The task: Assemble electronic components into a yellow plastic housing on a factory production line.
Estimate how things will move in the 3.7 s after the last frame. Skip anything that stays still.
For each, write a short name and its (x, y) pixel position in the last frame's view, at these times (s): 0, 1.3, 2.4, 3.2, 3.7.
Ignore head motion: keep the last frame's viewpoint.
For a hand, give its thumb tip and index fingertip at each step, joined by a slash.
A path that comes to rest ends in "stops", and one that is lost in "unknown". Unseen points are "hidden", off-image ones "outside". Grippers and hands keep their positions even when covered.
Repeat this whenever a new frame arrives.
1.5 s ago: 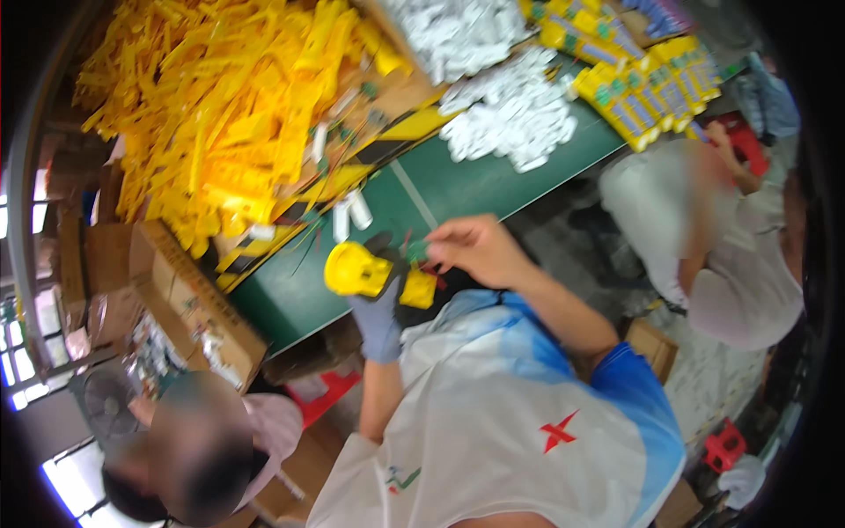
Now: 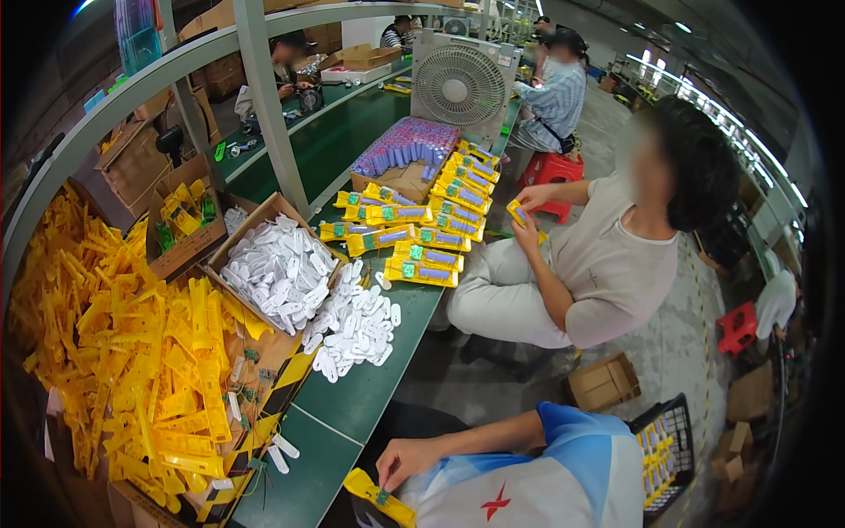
yellow plastic housing: (378, 498) (311, 458) (322, 450) stops
green circuit board with wires: (383, 498) (307, 449) (313, 438) (310, 434) (317, 440)
left hand: (346, 493)/(324, 477) (292, 465)/(292, 444) (307, 447)/(314, 441) (308, 445)/(312, 437) (323, 441)/(313, 431)
right hand: (391, 490)/(384, 488) (315, 443)/(310, 438) (318, 433)/(316, 429) (318, 428)/(324, 429) (351, 365)/(334, 365)

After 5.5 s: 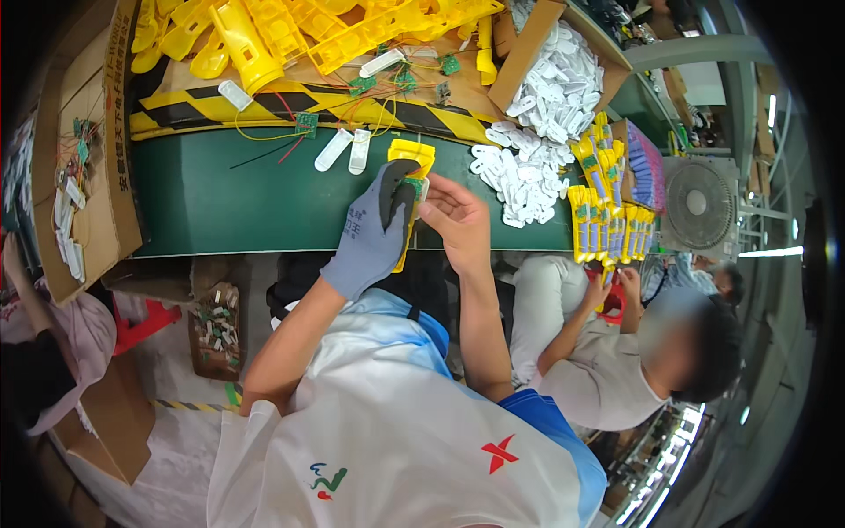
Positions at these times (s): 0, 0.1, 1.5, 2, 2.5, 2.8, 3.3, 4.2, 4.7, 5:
yellow plastic housing: (408, 198) (411, 205) (436, 205) (601, 212) hidden hidden hidden hidden hidden hidden
green circuit board with wires: (413, 187) (417, 193) (438, 197) (606, 197) hidden hidden hidden hidden hidden hidden
small white plastic piece: (425, 189) (428, 194) (451, 200) hidden hidden hidden hidden hidden hidden hidden
yellow plastic housing: (357, 41) (357, 41) (357, 41) (357, 41) (357, 41) (370, 28) (250, 188) (419, 135) (373, 129) (359, 156)
green circuit board with wires: hidden hidden hidden hidden hidden hidden (458, 94) (561, 118) (440, 156) (425, 192)
left hand: (406, 199)/(412, 170) (407, 202)/(412, 176) (430, 212)/(415, 178) (350, 234)/(354, 201) (346, 60)/(325, 24) (343, 60)/(326, 29) (288, 196)/(273, 176) (424, 174)/(411, 141) (403, 187)/(377, 137) (405, 201)/(383, 161)
right hand: (420, 210)/(425, 179) (419, 213)/(425, 182) (427, 257)/(454, 205) (593, 225)/(613, 222) (536, 210)/(548, 200) (420, 92)/(429, 67) (453, 103)/(469, 76) (556, 122)/(563, 110) (447, 181)/(439, 159) (444, 203)/(437, 186)

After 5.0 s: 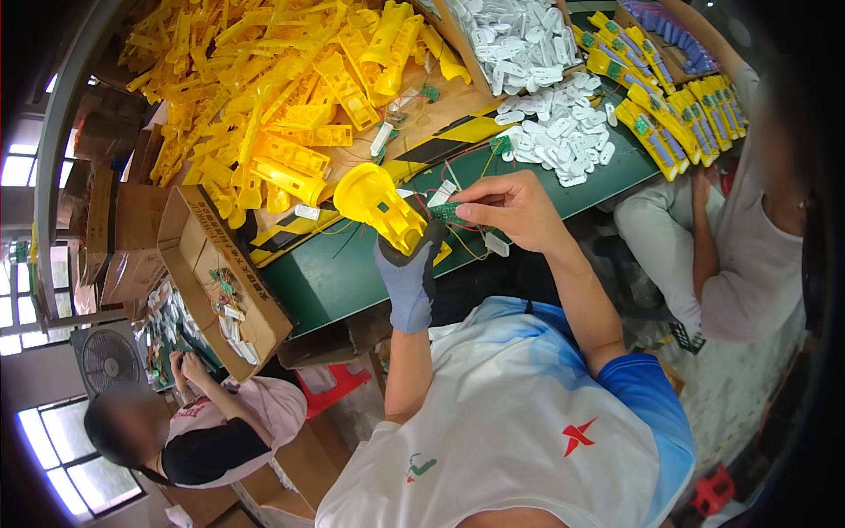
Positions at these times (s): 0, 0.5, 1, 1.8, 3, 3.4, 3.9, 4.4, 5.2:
yellow plastic housing: (387, 214) (395, 211) (438, 211) (444, 213) (441, 227) stops
green circuit board with wires: (445, 211) (453, 247) (439, 207) (445, 205) (433, 216) (434, 209) (438, 208) (440, 207) (434, 211)
small white plastic piece: hidden hidden hidden hidden hidden (581, 170) (470, 220) (474, 217) (450, 206)
left hand: (437, 225)/(411, 204) (420, 227)/(401, 205) (420, 221)/(434, 200) (436, 214)/(441, 205) (439, 213)/(438, 204) (432, 207)/(438, 200) (436, 209)/(439, 200) (438, 208)/(438, 197) (436, 214)/(419, 193)
right hand: (462, 211)/(454, 200) (481, 249)/(475, 237) (457, 212)/(450, 199) (460, 202)/(460, 199) (484, 202)/(484, 204) (589, 178)/(587, 168) (477, 220)/(472, 221) (465, 223)/(472, 221) (454, 223)/(446, 196)

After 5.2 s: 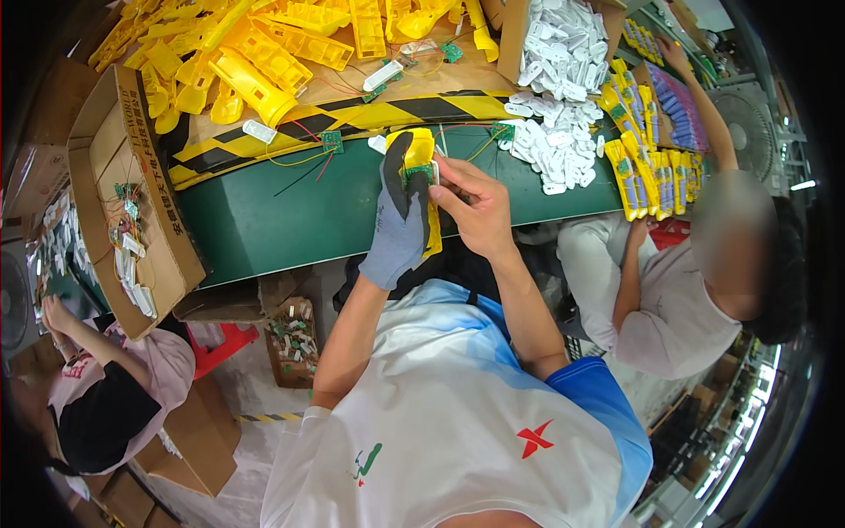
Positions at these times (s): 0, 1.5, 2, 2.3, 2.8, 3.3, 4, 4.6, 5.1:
yellow plastic housing: (421, 191) (497, 191) (496, 184) (469, 176) (448, 175) (440, 167) (460, 173) (481, 190) (571, 220)
green circuit board with wires: (419, 173) (490, 181) (484, 167) (458, 159) (429, 163) (414, 151) (439, 153) (471, 165) (564, 199)
small white plastic piece: (434, 173) (509, 178) (500, 164) (472, 153) (446, 152) (427, 142) (452, 147) (483, 163) (578, 202)
left hand: (421, 177)/(406, 148) (520, 188)/(466, 123) (492, 174)/(441, 131) (462, 163)/(406, 127) (437, 169)/(405, 148) (431, 165)/(397, 131) (441, 173)/(423, 137) (471, 172)/(463, 152) (569, 200)/(548, 157)
right hand: (433, 192)/(433, 161) (497, 248)/(512, 206) (556, 212)/(559, 221) (537, 205)/(518, 189) (508, 201)/(498, 198) (501, 222)/(513, 172) (513, 214)/(493, 178) (523, 238)/(497, 188) (599, 284)/(576, 223)

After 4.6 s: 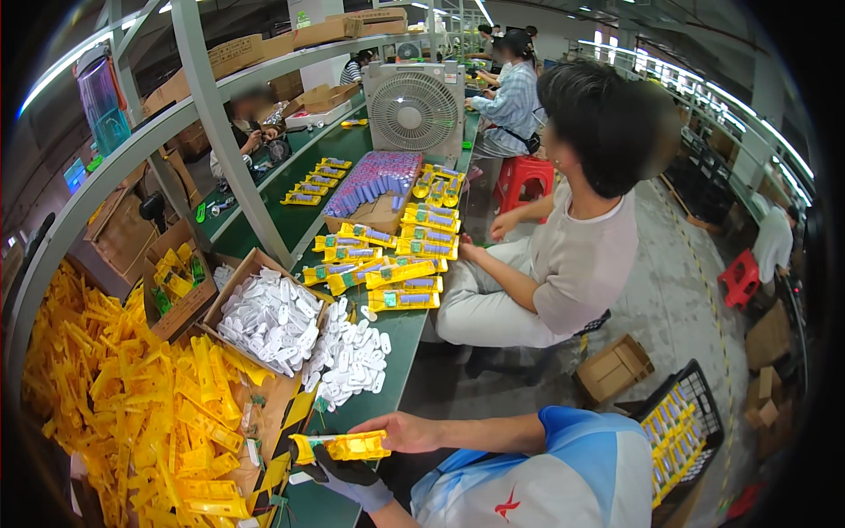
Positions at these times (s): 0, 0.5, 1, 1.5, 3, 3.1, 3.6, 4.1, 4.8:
yellow plastic housing: (341, 447) (384, 401) (400, 369) (427, 228) hidden hidden hidden hidden hidden
green circuit board with wires: (321, 446) (366, 400) (379, 367) hidden hidden hidden hidden hidden hidden
small white plastic piece: (323, 438) (373, 389) hidden hidden hidden hidden hidden hidden hidden
green circuit board with wires: (321, 404) (321, 404) (321, 404) (321, 404) (287, 431) (290, 440) (306, 448) (319, 454) (309, 432)
left hand: (324, 450)/(316, 441) (365, 400)/(335, 396) (364, 422)/(348, 410) (361, 489)/(344, 480) (319, 441)/(284, 431) (315, 438)/(287, 430) (318, 454)/(316, 449) (320, 468)/(307, 459) (365, 454)/(307, 461)
right hand: (380, 442)/(349, 433) (438, 399)/(398, 386) (449, 363)/(418, 357) (440, 232)/(433, 232) (303, 426)/(261, 422) (306, 439)/(263, 434) (320, 449)/(304, 438) (326, 448)/(319, 444) (323, 431)/(314, 424)

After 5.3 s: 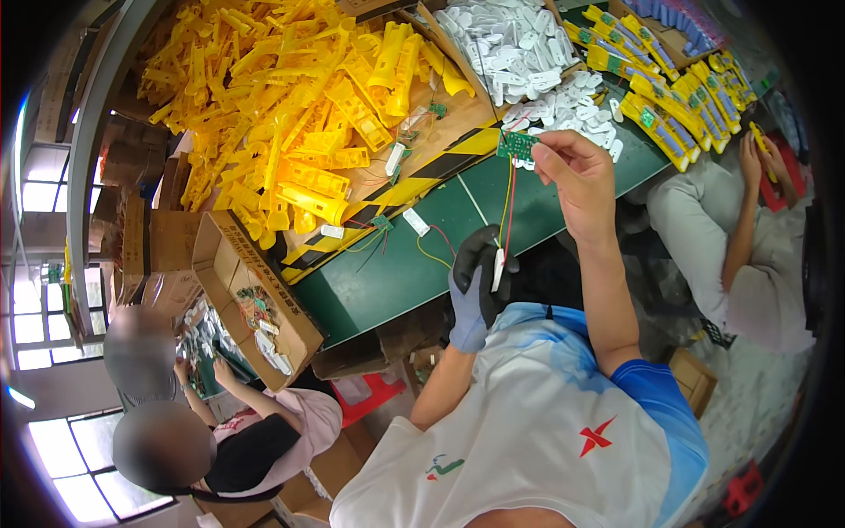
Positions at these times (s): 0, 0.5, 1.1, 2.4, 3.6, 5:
green circuit board with wires: (518, 147) (514, 175) (502, 184) (474, 271) (463, 230) (488, 225)
yellow plastic housing: hidden hidden (312, 156) (471, 246) (468, 231) (482, 243)
left hand: (488, 257)/(491, 230) (471, 269)/(452, 242) (346, 135)/(302, 146) (450, 275)/(452, 241) (446, 243)/(458, 220) (460, 237)/(470, 211)
right hand: (535, 154)/(532, 139) (532, 175)/(528, 166) (521, 184)/(518, 175) (490, 269)/(487, 261) (481, 233)/(481, 225) (503, 225)/(501, 216)

